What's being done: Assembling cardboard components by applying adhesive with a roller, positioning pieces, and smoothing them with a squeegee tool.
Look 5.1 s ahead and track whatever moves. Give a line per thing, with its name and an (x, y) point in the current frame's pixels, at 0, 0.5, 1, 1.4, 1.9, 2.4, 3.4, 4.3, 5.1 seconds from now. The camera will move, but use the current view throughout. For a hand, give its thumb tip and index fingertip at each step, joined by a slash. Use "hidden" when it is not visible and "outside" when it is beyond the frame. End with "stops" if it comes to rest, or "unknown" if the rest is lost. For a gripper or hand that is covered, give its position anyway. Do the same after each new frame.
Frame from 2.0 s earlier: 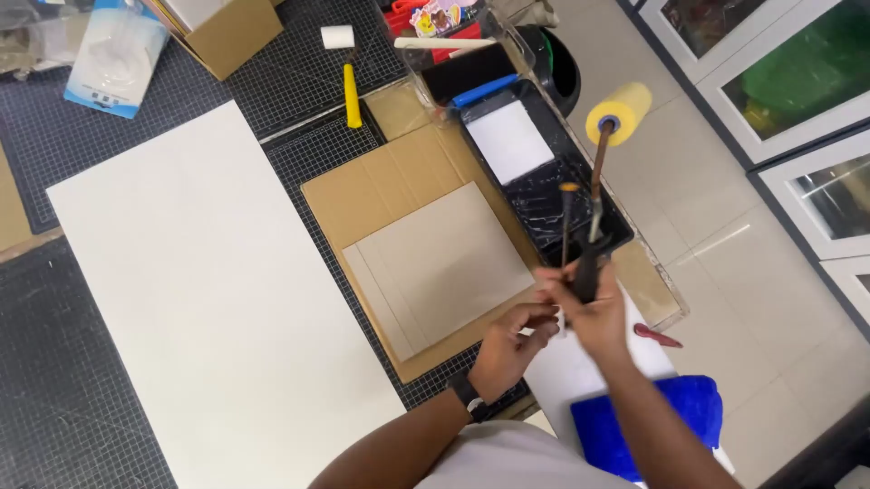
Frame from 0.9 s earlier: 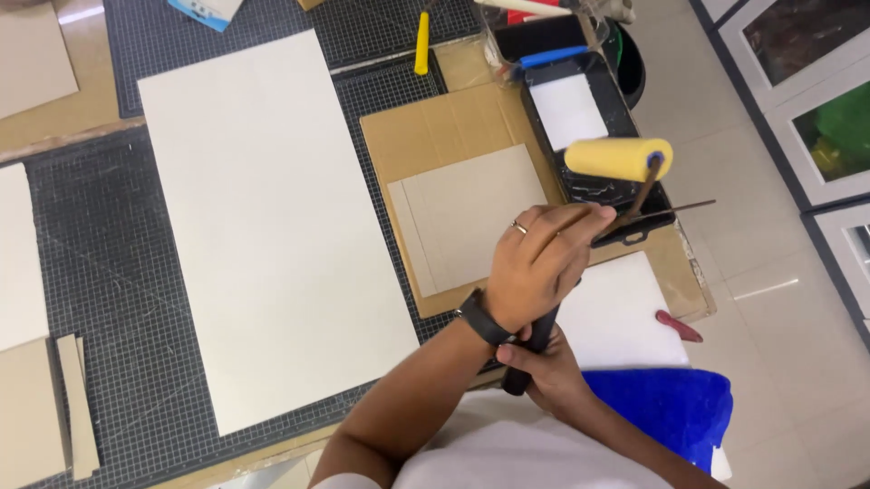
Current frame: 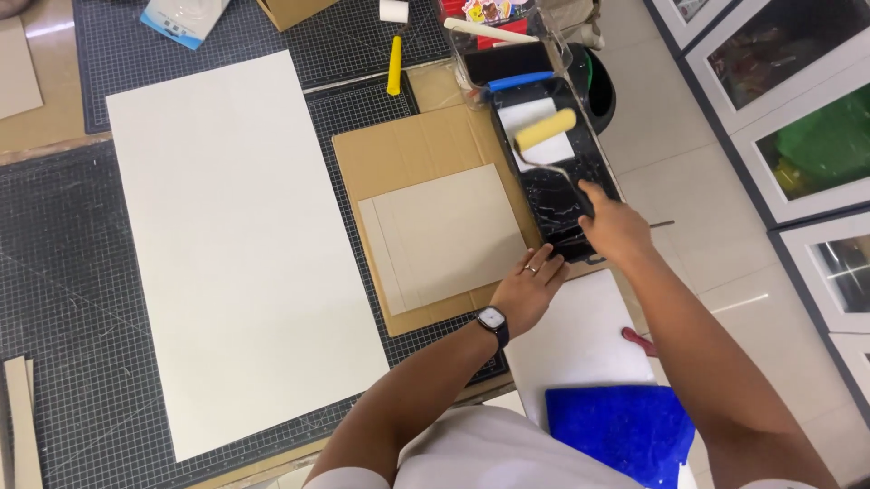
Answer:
yellow paint roller with black handle: (557, 168) (559, 169) (573, 162) (585, 195) (571, 181) (582, 195) (583, 193) (566, 172) (569, 166)
left hand: (546, 294)/(567, 268) (570, 272)/(570, 268) (550, 269)/(569, 267) (560, 279)/(571, 265) (556, 282)/(571, 266) (553, 281)/(572, 263) (550, 290)/(571, 264) stops
right hand: (584, 217)/(583, 186) (589, 202)/(580, 183) (622, 195)/(611, 178) (635, 221)/(629, 212) (608, 199)/(605, 190) (637, 218)/(618, 225) (639, 213)/(622, 207) (606, 199)/(602, 183) (615, 203)/(610, 189)

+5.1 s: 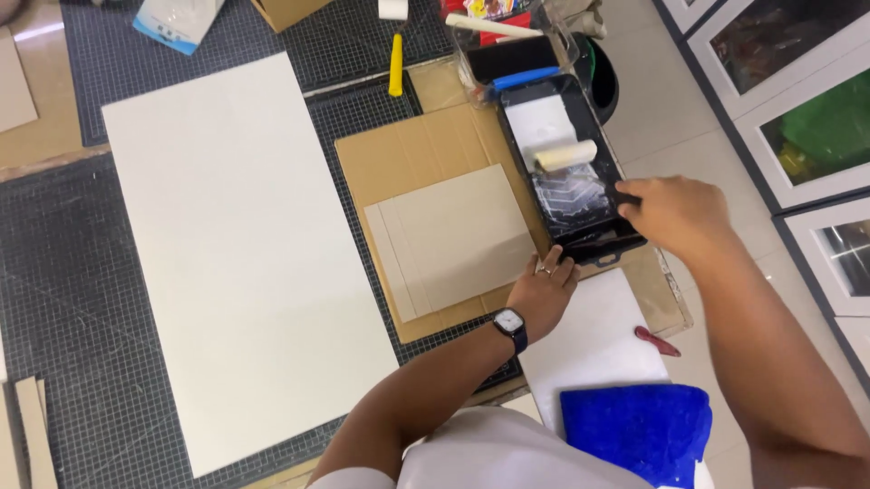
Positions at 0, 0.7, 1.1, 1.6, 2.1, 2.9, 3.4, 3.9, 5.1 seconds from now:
yellow paint roller with black handle: (578, 173) (565, 164) (594, 222) (585, 191) (589, 223) (571, 191) (570, 193) (506, 295) (501, 235)
left hand: (558, 294)/(577, 271) (552, 298)/(575, 275) (551, 297)/(575, 274) (553, 297)/(577, 273) (555, 301)/(577, 273) (561, 296)/(579, 270) (536, 322)/(561, 280) (486, 352)/(474, 308) (484, 345)/(474, 307)
right hand: (626, 210)/(620, 195) (612, 194)/(603, 184) (648, 249)/(639, 242) (627, 230)/(618, 218) (648, 249)/(632, 235) (613, 225)/(610, 204) (635, 251)/(629, 220) (562, 357)/(551, 329) (540, 274)/(533, 253)

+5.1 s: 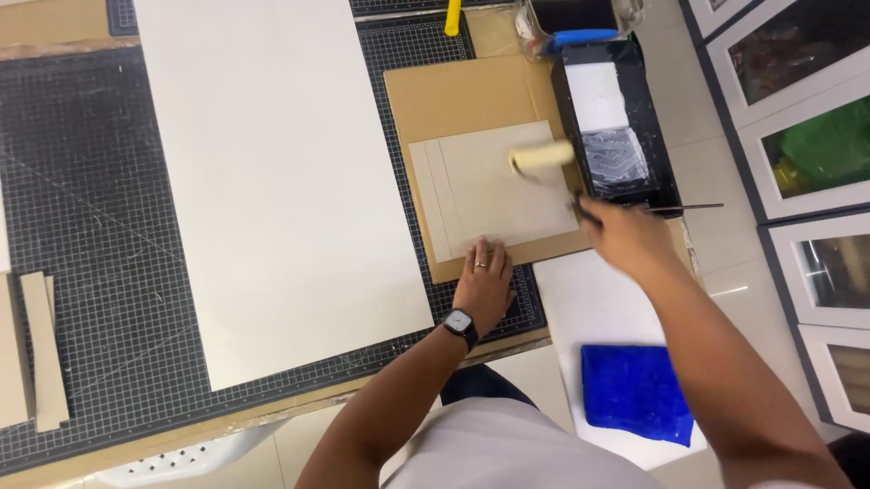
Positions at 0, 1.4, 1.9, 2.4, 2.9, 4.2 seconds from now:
yellow paint roller with black handle: (551, 183) (512, 197) (508, 166) (529, 178) (547, 143) (644, 147)
left hand: (514, 293)/(507, 256) (507, 297)/(509, 258) (506, 300)/(507, 262) (503, 298)/(505, 260) (500, 294)/(506, 261) (534, 286)/(542, 264)
right hand: (588, 225)/(580, 205) (547, 241)/(541, 223) (544, 208)/(535, 194) (565, 218)/(560, 203) (587, 176)/(581, 163) (678, 196)/(679, 174)

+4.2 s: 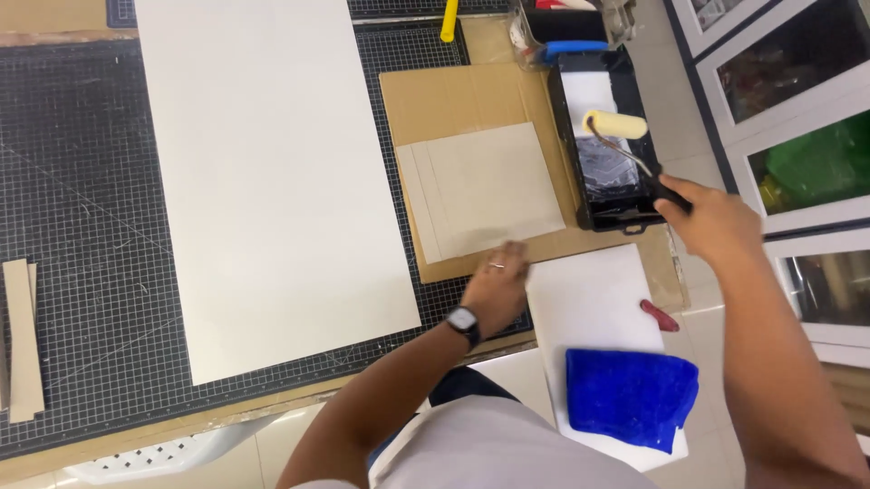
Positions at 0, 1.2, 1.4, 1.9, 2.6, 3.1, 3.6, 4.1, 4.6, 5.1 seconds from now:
yellow paint roller with black handle: (628, 153) (636, 195) (633, 160) (549, 186) (428, 180) (416, 176) (424, 208) (450, 236) (472, 216) (485, 250)
left hand: (519, 288)/(528, 266) (578, 270)/(592, 260) (580, 268)/(593, 259) (502, 296)/(489, 253) (483, 302)/(466, 254) (482, 301)/(466, 253) (478, 299)/(467, 253) (478, 298)/(468, 253) (476, 297)/(466, 254) (472, 293)/(464, 254)
right hand: (659, 201)/(661, 180) (683, 222)/(677, 210) (668, 192)/(668, 178) (597, 240)/(591, 213) (458, 224)/(454, 204) (444, 216)/(441, 197) (455, 251)/(455, 233) (493, 270)/(489, 253) (504, 262)/(503, 245) (520, 307)/(515, 280)

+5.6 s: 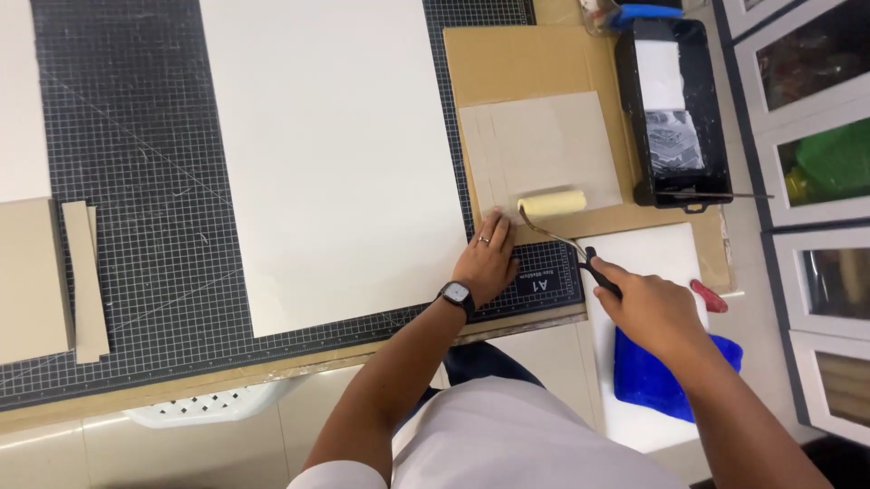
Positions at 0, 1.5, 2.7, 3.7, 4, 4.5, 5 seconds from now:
yellow paint roller with black handle: (560, 238) (602, 155) (508, 223) (500, 180) (538, 259) (601, 217) (613, 207)
left hand: (516, 261)/(514, 222) (532, 236)/(524, 232) (492, 269)/(486, 254) (489, 270)/(483, 255) (488, 273)/(483, 259) (489, 260)/(489, 246) (488, 262)/(489, 246)
right hand: (606, 291)/(596, 269) (635, 222)/(635, 195) (540, 276)/(535, 251) (518, 229)/(513, 206) (591, 319)/(582, 286) (683, 207)/(653, 198) (693, 191)/(659, 187)

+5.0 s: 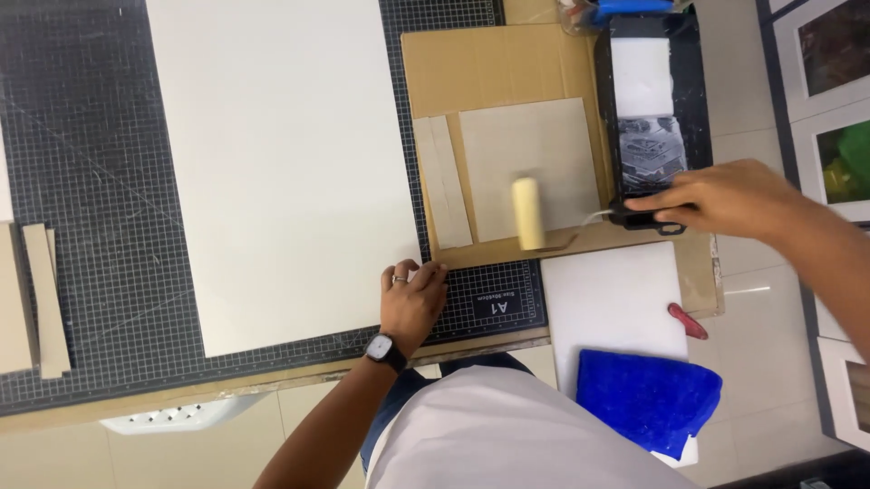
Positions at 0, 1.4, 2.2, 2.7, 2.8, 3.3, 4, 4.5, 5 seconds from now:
yellow paint roller with black handle: (578, 228) (548, 185) (570, 109) (582, 254) (617, 231) (649, 213) stops
left hand: (443, 284)/(445, 267) (442, 280)/(447, 266) (440, 284)/(447, 267) (438, 286)/(445, 268) (437, 287)/(444, 268) (458, 285)/(456, 265) (448, 227)/(447, 197) (453, 214)/(452, 181) (446, 196)/(433, 164)
right hand: (661, 215)/(627, 208) (565, 245)/(565, 212) (592, 159)/(597, 135) (618, 316)/(617, 288) (651, 311)/(650, 267) (672, 247)/(676, 233) outside outside outside

